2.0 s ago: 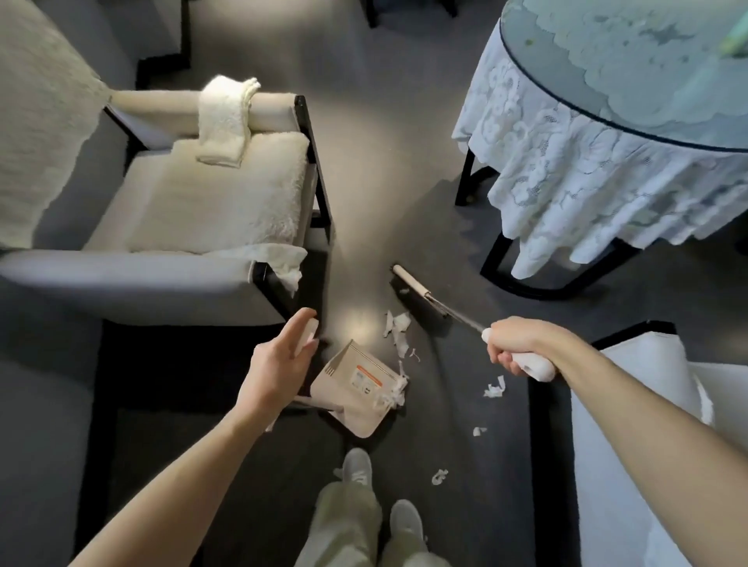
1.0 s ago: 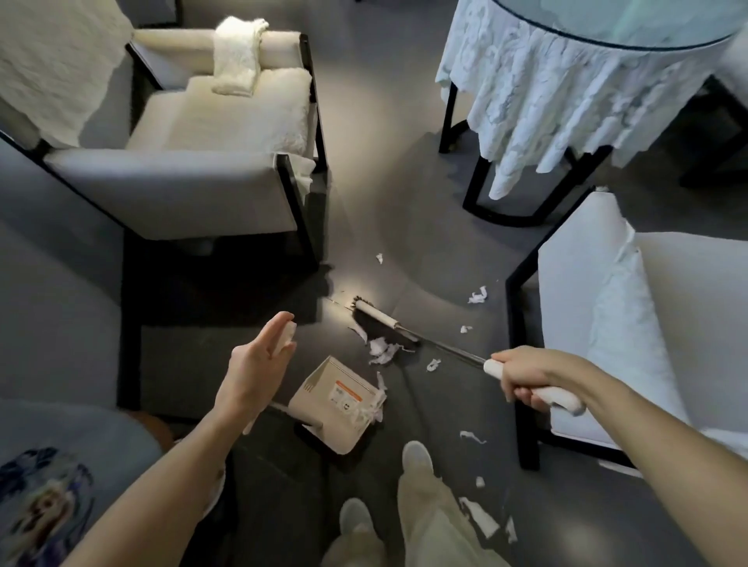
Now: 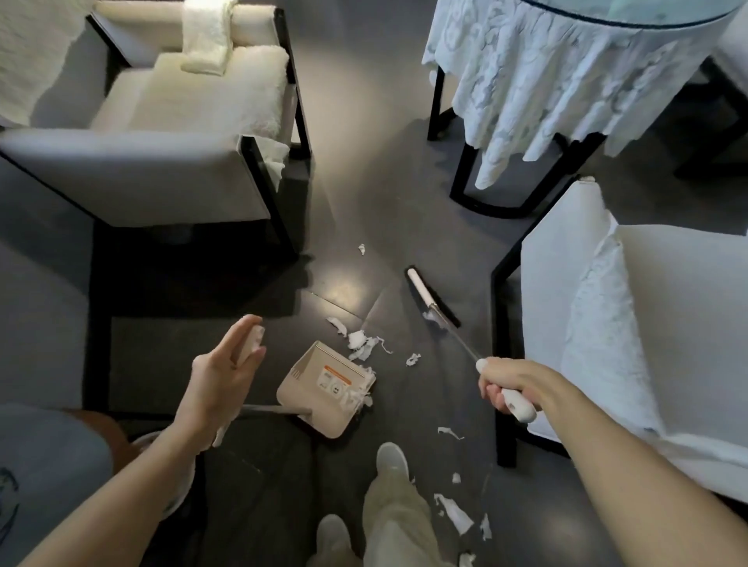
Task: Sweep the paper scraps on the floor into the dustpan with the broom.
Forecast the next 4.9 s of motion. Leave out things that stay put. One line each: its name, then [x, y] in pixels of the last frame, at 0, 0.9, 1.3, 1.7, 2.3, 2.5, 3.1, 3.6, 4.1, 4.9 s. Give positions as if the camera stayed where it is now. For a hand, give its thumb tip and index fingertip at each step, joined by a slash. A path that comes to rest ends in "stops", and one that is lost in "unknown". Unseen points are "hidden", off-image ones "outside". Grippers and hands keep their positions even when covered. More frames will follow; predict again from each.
broom with white grip: [453, 333] [398, 248] [381, 283] [419, 439] outside outside outside outside outside outside
beige long-handled dustpan: [324, 390] [312, 373] [312, 383] [319, 551] outside outside outside outside outside outside
pile of white paper scraps: [360, 343] [360, 343] [360, 343] [367, 400] outside outside outside outside stops
left hand: [261, 350]/[259, 319] [235, 385]/[224, 345] [242, 387]/[231, 348] [254, 508]/[244, 467] outside outside outside outside unknown
right hand: [491, 392]/[483, 384] [425, 282]/[416, 271] [430, 318]/[413, 300] [501, 494]/[459, 439] outside outside outside outside outside outside

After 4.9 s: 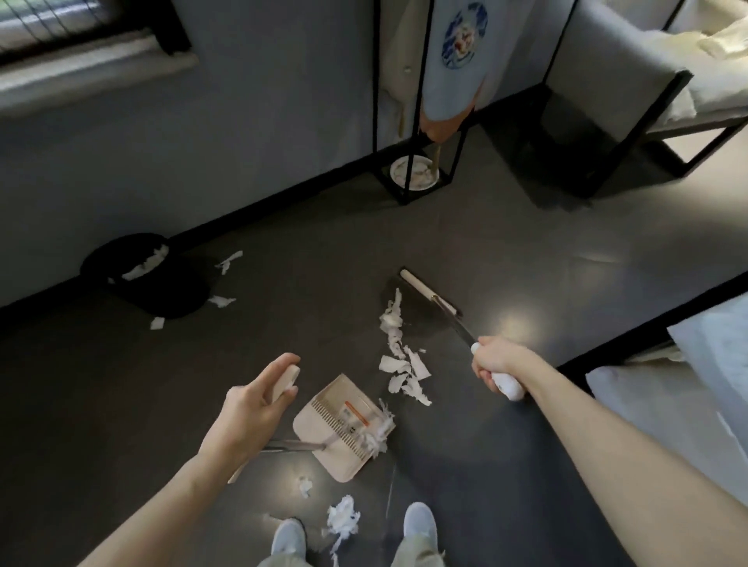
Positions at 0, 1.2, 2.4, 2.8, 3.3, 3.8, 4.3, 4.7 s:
broom with white grip: [453, 321] [539, 559] outside outside outside outside outside hidden
beige long-handled dustpan: [339, 428] outside outside outside outside outside outside outside
pile of white paper scraps: [401, 354] [433, 551] outside outside outside outside outside outside
left hand: [293, 384]/[297, 356] [362, 513]/[364, 475] outside outside outside unknown
right hand: [487, 370]/[475, 351] outside outside outside outside outside outside outside

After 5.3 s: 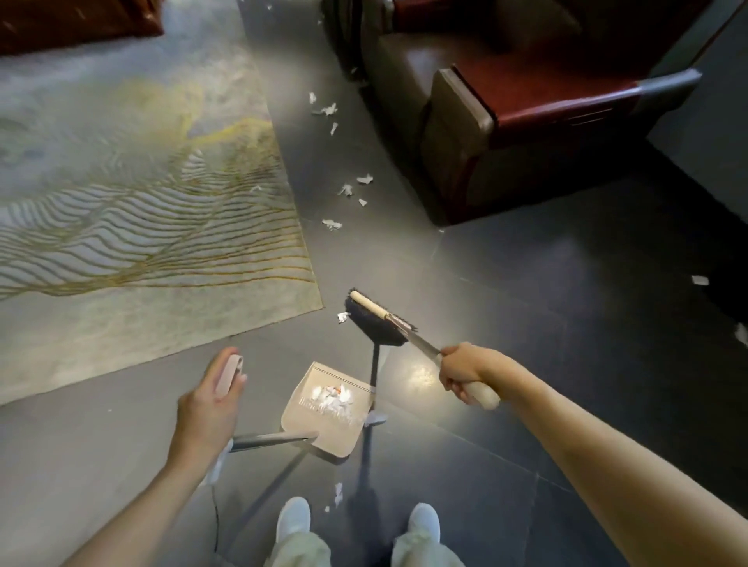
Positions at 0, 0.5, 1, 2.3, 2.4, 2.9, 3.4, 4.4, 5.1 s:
broom with white grip: [413, 338] [296, 384] [266, 490] outside outside outside hidden outside outside
beige long-handled dustpan: [327, 410] [229, 392] [175, 477] outside outside outside outside outside outside
pile of white paper scraps: [330, 399] [233, 379] [178, 462] hidden hidden outside outside outside outside
left hand: [242, 374]/[240, 356] [202, 327]/[204, 308] [141, 413]/[144, 395] outside outside outside outside outside outside
right hand: [447, 381]/[436, 372] [329, 456]/[326, 421] outside/[313, 539] outside outside outside unknown

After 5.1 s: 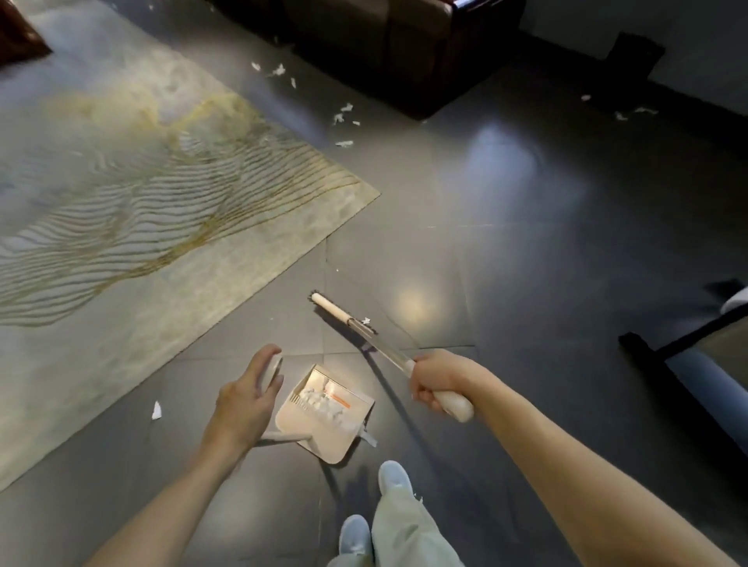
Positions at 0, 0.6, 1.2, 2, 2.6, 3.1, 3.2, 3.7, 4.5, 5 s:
broom with white grip: [380, 345] [369, 331] [348, 300] [374, 313] [370, 448] [370, 402] [364, 382] [328, 355] [366, 240] [337, 271]
beige long-handled dustpan: [324, 414] [321, 365] [310, 364] [314, 369] [294, 511] [303, 463] [303, 451] [298, 446] [314, 296] [312, 296]
pile of white paper scraps: [321, 403] [325, 357] [312, 355] [315, 361] [298, 499] [302, 454] [303, 444] [298, 440] [313, 291] [309, 289]
left hand: [280, 372]/[280, 349] [275, 324]/[270, 305] [261, 330]/[254, 312] [273, 340]/[272, 321] [253, 441]/[250, 418] [259, 417]/[255, 396] [259, 414]/[254, 393] [257, 410]/[253, 390] [273, 266]/[266, 250] [265, 256]/[257, 241]
right hand: [419, 391]/[408, 388] [406, 377]/[396, 373] [389, 333]/[380, 331] [421, 366]/[410, 336] [449, 512]/[422, 482] [422, 472]/[408, 429] [409, 447]/[396, 407] [375, 415]/[364, 387] [405, 269]/[395, 264] [388, 285]/[368, 288]

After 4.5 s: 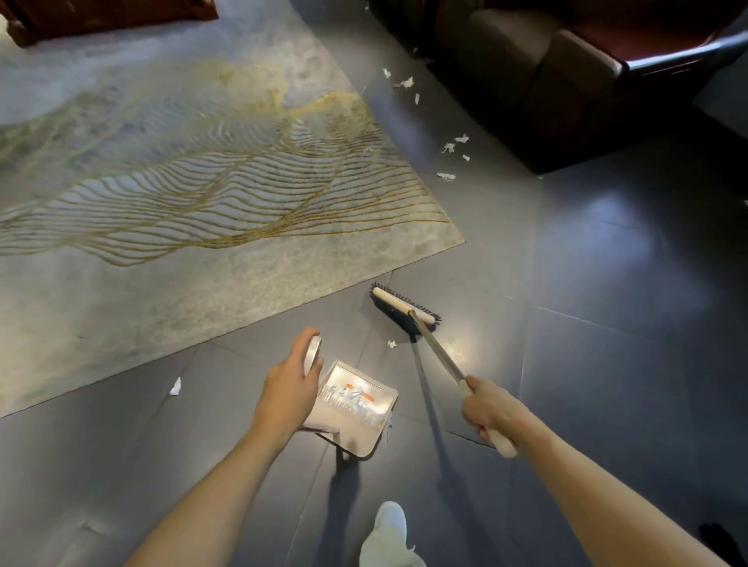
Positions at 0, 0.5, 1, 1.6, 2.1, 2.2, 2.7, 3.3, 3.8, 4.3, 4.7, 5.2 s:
broom with white grip: [435, 346] [387, 391] [208, 467] [52, 462] outside outside outside outside outside outside outside outside
beige long-handled dustpan: [349, 409] [349, 405] [175, 542] outside outside outside outside outside outside outside outside outside
pile of white paper scraps: [352, 401] [348, 394] [165, 525] outside outside outside outside outside outside outside outside outside
left hand: [317, 354]/[317, 332] [313, 337]/[312, 315] [118, 492]/[118, 459] outside outside outside outside outside outside outside outside outside
right hand: [470, 407]/[459, 387] [443, 444]/[417, 428] [259, 531]/[250, 509] [100, 497]/[111, 483] outside/[31, 563] outside outside outside outside outside outside outside

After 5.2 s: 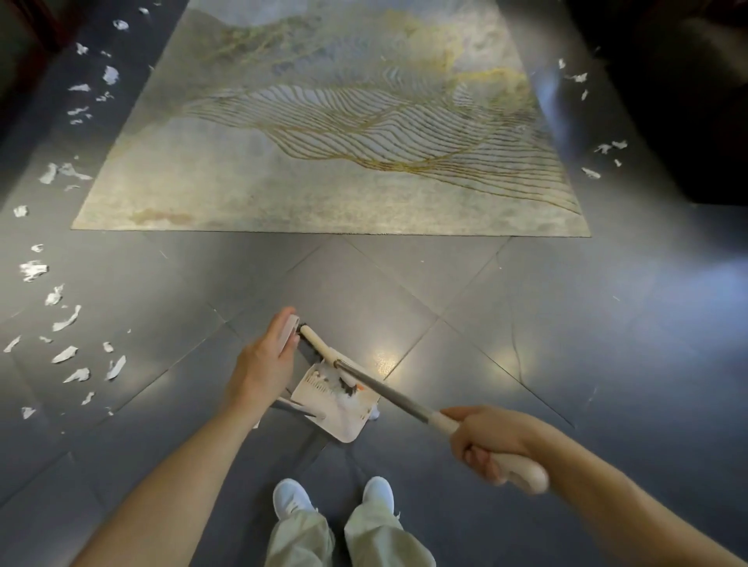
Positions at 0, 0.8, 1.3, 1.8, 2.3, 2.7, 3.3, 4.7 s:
broom with white grip: [383, 390] [142, 361] outside outside outside outside outside outside
beige long-handled dustpan: [335, 399] [93, 458] outside outside outside outside outside outside
pile of white paper scraps: [332, 385] [81, 450] outside outside outside outside outside outside
left hand: [295, 334]/[293, 312] outside outside outside outside outside outside outside
right hand: [460, 454]/[426, 425] [206, 381]/[196, 382] outside outside outside outside outside outside

